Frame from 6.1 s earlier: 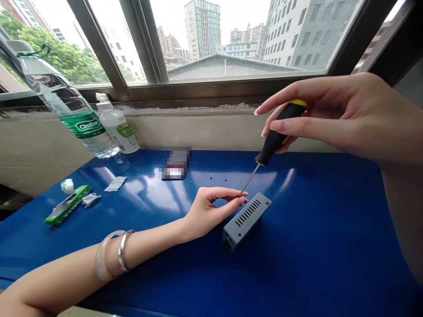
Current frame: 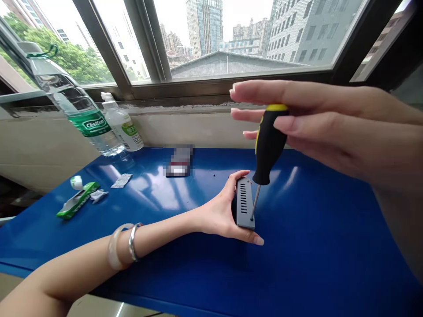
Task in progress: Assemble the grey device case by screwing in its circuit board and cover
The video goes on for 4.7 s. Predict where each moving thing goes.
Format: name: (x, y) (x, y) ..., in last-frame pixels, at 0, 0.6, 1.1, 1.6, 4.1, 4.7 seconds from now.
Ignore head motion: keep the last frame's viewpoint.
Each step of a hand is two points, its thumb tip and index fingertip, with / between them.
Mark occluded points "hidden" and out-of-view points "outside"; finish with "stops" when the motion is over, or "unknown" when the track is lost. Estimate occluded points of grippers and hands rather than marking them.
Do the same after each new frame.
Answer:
black and yellow screwdriver: (266, 157) (282, 162) (279, 163) (277, 160) (310, 98) (242, 149)
grey vented device case: (245, 204) (245, 203) (246, 203) (250, 200) (270, 207) (264, 210)
left hand: (261, 248)/(250, 172) (265, 248)/(252, 173) (263, 248)/(258, 175) (261, 243)/(256, 167) (261, 220)/(249, 189) (235, 180)/(233, 188)
right hand: (279, 125)/(240, 94) (268, 136)/(262, 137) (263, 138)/(258, 140) (273, 125)/(247, 126) (299, 88)/(302, 47) (234, 147)/(232, 133)

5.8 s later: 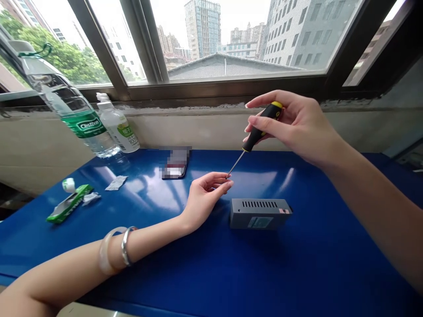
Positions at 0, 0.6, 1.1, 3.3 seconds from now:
grey vented device case: (260, 213) (260, 213) (260, 213) (247, 209)
left hand: (234, 184)/(232, 178) (236, 185)/(234, 183) (235, 184)/(234, 184) (245, 230)/(250, 189)

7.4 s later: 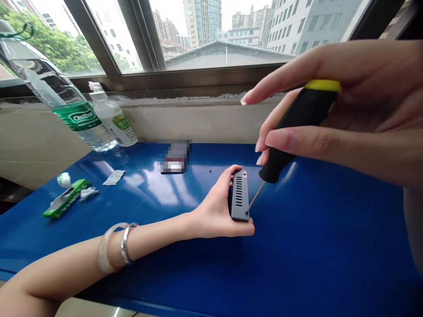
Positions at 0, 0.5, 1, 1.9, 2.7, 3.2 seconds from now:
black and yellow screwdriver: hidden (272, 147) (259, 146) (263, 143) (265, 154) (263, 151)

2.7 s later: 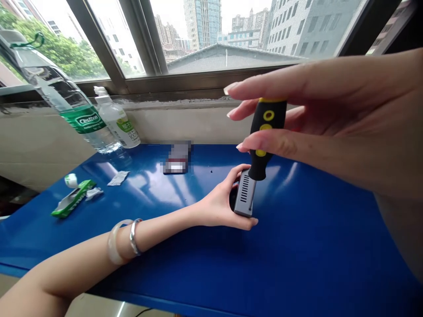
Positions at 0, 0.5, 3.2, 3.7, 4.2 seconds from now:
right hand: (251, 149)/(235, 94) (275, 136)/(242, 99) unknown

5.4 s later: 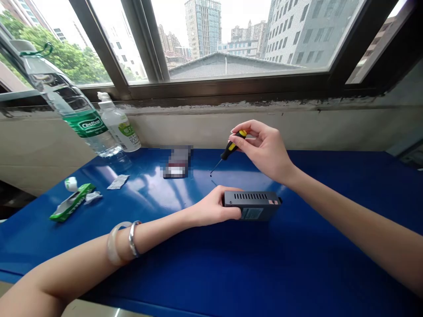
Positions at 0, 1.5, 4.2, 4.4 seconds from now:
black and yellow screwdriver: (229, 150) (253, 130) hidden hidden
grey vented device case: (252, 204) (251, 205) (242, 198) (243, 199)
small black screw: (211, 175) (224, 170) hidden hidden
left hand: (240, 217)/(252, 208) (232, 171)/(231, 180) (252, 206)/(238, 198) (252, 206)/(238, 199)
right hand: (231, 141)/(233, 136) (260, 109)/(259, 107) unknown

